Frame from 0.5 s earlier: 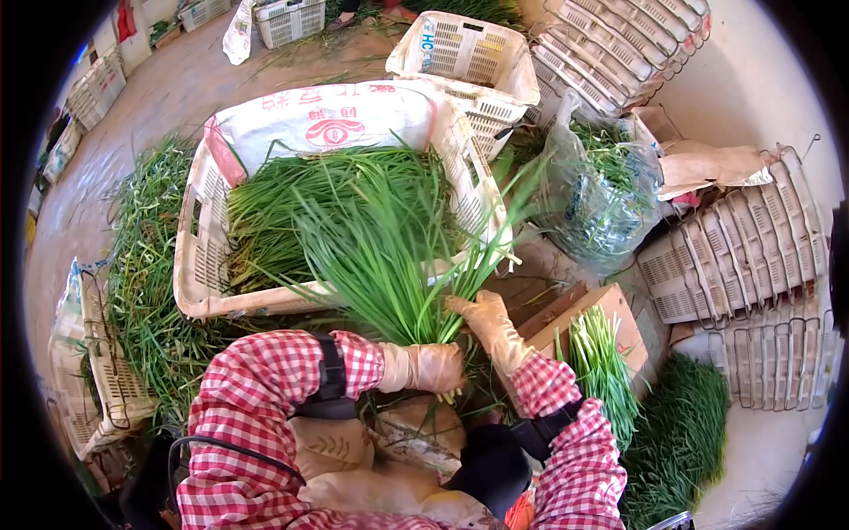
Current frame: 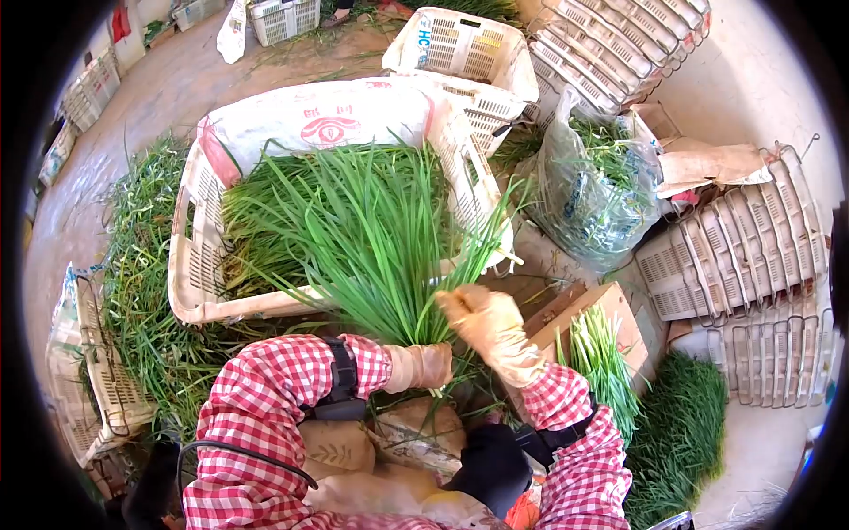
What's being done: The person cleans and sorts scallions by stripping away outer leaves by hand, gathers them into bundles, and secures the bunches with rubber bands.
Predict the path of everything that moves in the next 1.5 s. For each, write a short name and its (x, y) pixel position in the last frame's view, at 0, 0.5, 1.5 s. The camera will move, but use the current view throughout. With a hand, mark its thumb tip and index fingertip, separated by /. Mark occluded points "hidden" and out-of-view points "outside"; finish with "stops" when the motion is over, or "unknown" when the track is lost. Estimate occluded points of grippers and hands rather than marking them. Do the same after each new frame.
bunch of green scallions: (391, 276) (382, 269) (380, 261)
left hand: (436, 359)/(431, 357) (440, 352)/(441, 344) (428, 355)/(431, 339)
right hand: (441, 299)/(455, 297) (411, 312)/(413, 295) (401, 226)/(416, 220)

